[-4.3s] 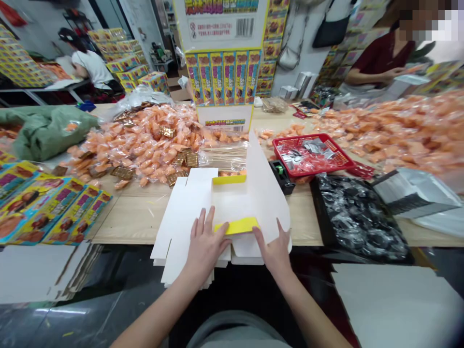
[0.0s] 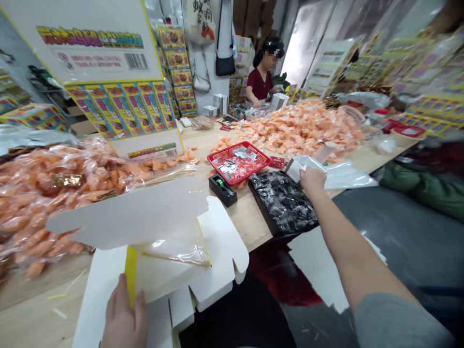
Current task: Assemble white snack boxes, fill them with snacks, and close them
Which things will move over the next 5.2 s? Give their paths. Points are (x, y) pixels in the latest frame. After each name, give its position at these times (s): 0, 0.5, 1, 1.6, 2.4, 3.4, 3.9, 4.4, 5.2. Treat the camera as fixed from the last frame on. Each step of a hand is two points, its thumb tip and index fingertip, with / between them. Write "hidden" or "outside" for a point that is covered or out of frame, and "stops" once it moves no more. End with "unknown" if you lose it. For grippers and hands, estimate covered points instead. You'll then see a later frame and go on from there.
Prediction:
small foil tray: (301, 170) (235, 247) (164, 252) (220, 230) (157, 263) (164, 267) (164, 267) (164, 267) (168, 265)
clear ribbed plastic tray insert: hidden (235, 247) (164, 252) (156, 272) (157, 263) (156, 268) hidden hidden hidden
small black wrapped cup: hidden hidden hidden hidden (266, 196) (186, 251) hidden hidden (189, 247)
wrapped orange drumstick snack: hidden hidden hidden hidden hidden (56, 241) (120, 291) (149, 270) (154, 261)
gold sauce packet: hidden hidden hidden hidden hidden (54, 248) (54, 248) (93, 231) (169, 251)
left hand: (140, 289)/(121, 276) (204, 282)/(200, 256) (156, 280)/(165, 275) (175, 304)/(172, 304) (169, 297)/(164, 279) (78, 230)/(76, 231) (99, 303)/(80, 280) (85, 236)/(74, 239) (158, 262)/(156, 253)
right hand: (303, 171)/(306, 172) (263, 232)/(262, 233) (260, 196)/(262, 191) (234, 210)/(229, 201) (265, 201)/(258, 194) (185, 251)/(178, 249) (128, 265)/(130, 249) (155, 252)/(150, 243) (172, 231)/(174, 226)

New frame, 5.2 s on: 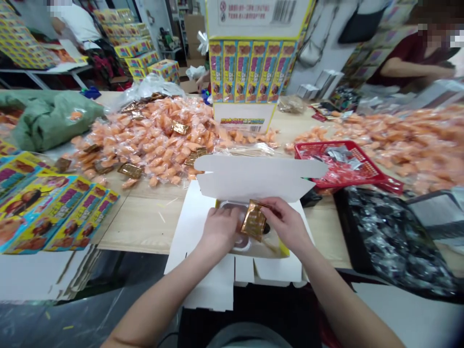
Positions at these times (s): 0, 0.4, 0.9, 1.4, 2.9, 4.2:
printed snack box with white interior: (254, 211) (254, 211) (254, 211) (254, 211) (254, 211) (245, 219)
wrapped orange drumstick snack: (232, 220) (230, 218) (240, 227) stops
gold sauce packet: (254, 220) (238, 227) stops
wrapped orange drumstick snack: hidden hidden hidden hidden (214, 218) (269, 237)
wrapped orange drumstick snack: hidden hidden hidden hidden (273, 208) (279, 229)
left hand: (236, 223)/(234, 214) (226, 215)/(225, 204) (191, 191)/(193, 192) (209, 187)/(209, 190) (203, 205)/(191, 190) (221, 226)/(210, 211)
right hand: (265, 205)/(262, 201) (247, 217)/(244, 211) (304, 177)/(299, 175) (262, 140)/(266, 134) (266, 221)/(263, 217) (315, 171)/(320, 171)

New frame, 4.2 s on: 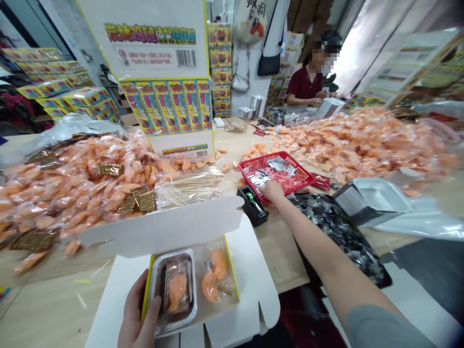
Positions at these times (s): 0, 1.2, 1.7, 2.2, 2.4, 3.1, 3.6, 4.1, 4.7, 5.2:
printed snack box with white interior: (190, 269) (197, 260) (198, 265) (207, 293) (192, 257) (189, 265) (187, 273) (183, 274) (183, 273) (185, 282)
small silver seasoning sachet: (265, 184) (209, 282) (209, 282) hidden hidden hidden hidden hidden hidden hidden
left hand: (156, 293)/(146, 273) (134, 266)/(125, 244) (150, 263)/(161, 249) (161, 331)/(167, 282) (154, 290)/(162, 251) (158, 284)/(157, 250) (125, 276)/(110, 250) (114, 279)/(122, 249) (116, 284)/(133, 255) outside/(157, 291)
right hand: (260, 187)/(264, 186) (232, 242)/(233, 239) (236, 257)/(230, 244) (241, 309)/(234, 271) (229, 267)/(224, 238) (221, 229)/(222, 231) (225, 272)/(219, 252) (217, 275)/(213, 256) (218, 276)/(212, 258) (205, 255)/(210, 236)

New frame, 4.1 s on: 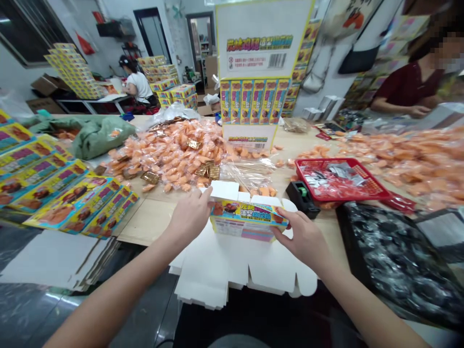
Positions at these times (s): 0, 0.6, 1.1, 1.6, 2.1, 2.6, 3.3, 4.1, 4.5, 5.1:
printed snack box with white interior: (248, 218) (248, 217) (248, 223) (250, 222) (250, 222) (252, 221) (247, 222) (255, 218) (259, 220) (253, 220)
left hand: (211, 202)/(213, 189) (213, 204)/(220, 194) (240, 244)/(235, 217) (254, 226)/(278, 211) (253, 224)/(276, 210) (259, 227)/(266, 226) (277, 223)/(270, 214) (240, 228)/(246, 205) (236, 230)/(241, 216) (225, 235)/(238, 226)
right hand: (275, 227)/(278, 209) (275, 228)/(277, 210) (270, 209)/(271, 202) (322, 202)/(321, 204) (320, 208)/(318, 212) (295, 225)/(298, 208) (290, 230)/(297, 215) (318, 203)/(318, 205) (321, 220)/(317, 222) (240, 227)/(255, 209)

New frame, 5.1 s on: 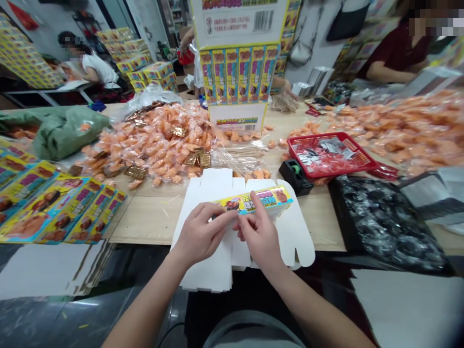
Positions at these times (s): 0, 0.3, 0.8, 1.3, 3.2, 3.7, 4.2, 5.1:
printed snack box with white interior: (250, 205) (253, 205) (254, 204) outside hidden (42, 183) stops
printed snack box with white interior: (243, 232) (243, 232) (243, 232) (251, 227) (227, 232) (276, 238) (274, 229) (281, 216)
left hand: (222, 224)/(235, 213) (235, 212)/(235, 202) (228, 220)/(227, 196) (24, 218)/outside unknown
right hand: (238, 214)/(251, 193) (239, 218)/(248, 198) (244, 222)/(238, 205) (206, 281)/(201, 265) (239, 180)/(232, 187) unknown

